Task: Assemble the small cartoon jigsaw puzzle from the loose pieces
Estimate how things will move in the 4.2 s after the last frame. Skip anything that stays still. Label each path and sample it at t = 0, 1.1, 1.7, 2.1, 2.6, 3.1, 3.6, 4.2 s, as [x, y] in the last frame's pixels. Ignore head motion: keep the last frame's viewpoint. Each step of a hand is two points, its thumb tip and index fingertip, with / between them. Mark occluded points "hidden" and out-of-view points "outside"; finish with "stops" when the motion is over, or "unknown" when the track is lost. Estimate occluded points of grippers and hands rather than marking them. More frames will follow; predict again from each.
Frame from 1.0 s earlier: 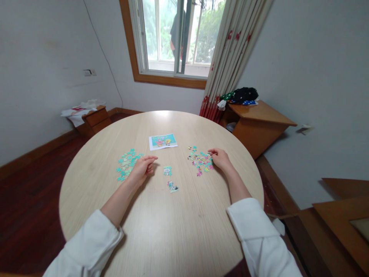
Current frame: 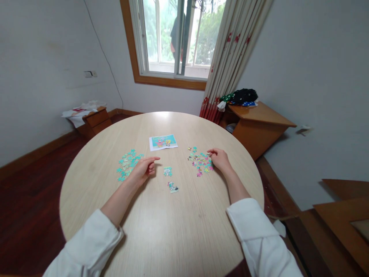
small pink and teal puzzle piece: hidden hidden [197, 163] [196, 164] [195, 161] [172, 162] [169, 164] [169, 164]
left hand: [157, 159]/[159, 159] [160, 161]/[158, 160] [159, 161]/[158, 161] [159, 161]/[158, 160] [161, 160]/[160, 161] [174, 168]/[171, 162] [172, 167]/[172, 163] [167, 160]/[164, 161]
right hand: [213, 155]/[206, 153] [206, 155]/[202, 155] [198, 170]/[197, 166] [198, 170]/[197, 167] [194, 165]/[194, 161] [173, 162]/[174, 160] [170, 164]/[171, 163] [170, 165]/[170, 162]

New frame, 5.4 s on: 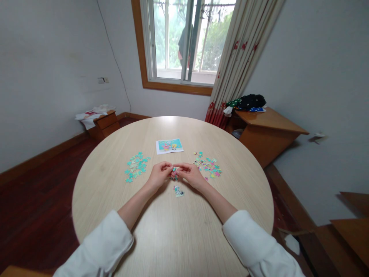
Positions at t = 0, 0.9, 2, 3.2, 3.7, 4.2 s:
small pink and teal puzzle piece: [175, 169] [174, 171] [173, 176] [173, 178] hidden hidden
left hand: [177, 166]/[173, 168] [175, 168]/[171, 168] [176, 170]/[171, 170] [171, 172]/[171, 173] stops
right hand: [175, 172]/[172, 167] [174, 175]/[173, 171] [175, 178]/[174, 179] [174, 178]/[174, 181] [174, 184]/[174, 186] [173, 185]/[174, 186]

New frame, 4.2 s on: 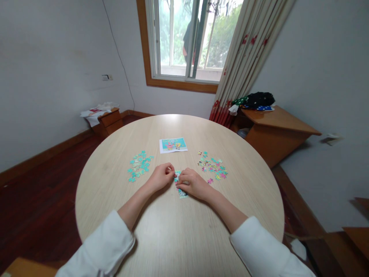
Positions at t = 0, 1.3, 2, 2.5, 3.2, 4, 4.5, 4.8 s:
left hand: [175, 173]/[175, 174] [176, 181]/[177, 179] stops
right hand: [177, 186]/[178, 188] [180, 198]/[181, 191] [180, 196]/[179, 191] [180, 195]/[180, 191] [180, 192]/[179, 189] [180, 198]/[178, 188] stops

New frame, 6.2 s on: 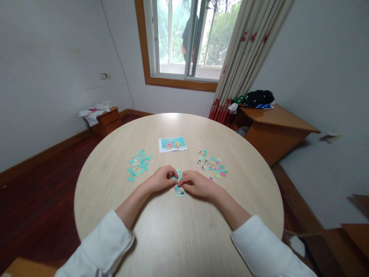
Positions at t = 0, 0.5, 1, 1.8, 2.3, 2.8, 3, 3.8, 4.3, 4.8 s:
left hand: [177, 182]/[178, 180] [177, 183]/[178, 180] [171, 168]/[171, 169] [166, 165]/[169, 166] [166, 165]/[169, 165] [169, 167]/[169, 166] [165, 170]/[169, 169] [164, 171]/[169, 173] [164, 171]/[169, 172] [161, 165]/[165, 167]
right hand: [184, 185]/[176, 189] [185, 184]/[178, 189] [191, 171]/[187, 173] [215, 156]/[210, 154] [214, 158]/[210, 155] [213, 158]/[208, 155] [214, 159]/[207, 155] [213, 160]/[206, 156] [216, 159]/[209, 155] [225, 158]/[218, 153]

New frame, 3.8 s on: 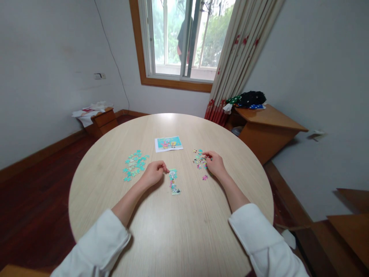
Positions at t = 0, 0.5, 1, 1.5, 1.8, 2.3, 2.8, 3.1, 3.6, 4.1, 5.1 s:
right hand: [208, 159]/[201, 155] [211, 157]/[204, 154] [220, 156]/[213, 152] [225, 156]/[219, 153] [223, 157]/[218, 155] [221, 157]/[216, 156] [221, 157]/[216, 156] [220, 158]/[215, 156] [210, 165]/[211, 165] [208, 170]/[209, 169] [206, 161]/[205, 154]

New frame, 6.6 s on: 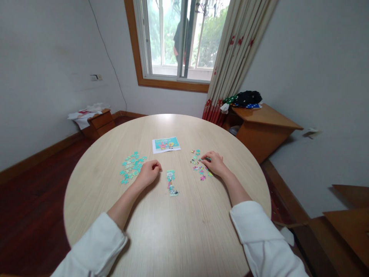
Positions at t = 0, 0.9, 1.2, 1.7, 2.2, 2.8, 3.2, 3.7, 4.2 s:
small teal puzzle piece: hidden hidden hidden [200, 159] [199, 159] [200, 157] [211, 148] [206, 156] [205, 157]
right hand: [202, 161]/[201, 161] [203, 161]/[203, 159] [202, 161]/[203, 160] [203, 162]/[200, 160] [201, 162]/[199, 160] [201, 160]/[198, 158] [209, 148]/[210, 148] [207, 152]/[208, 148] [206, 153]/[204, 153]

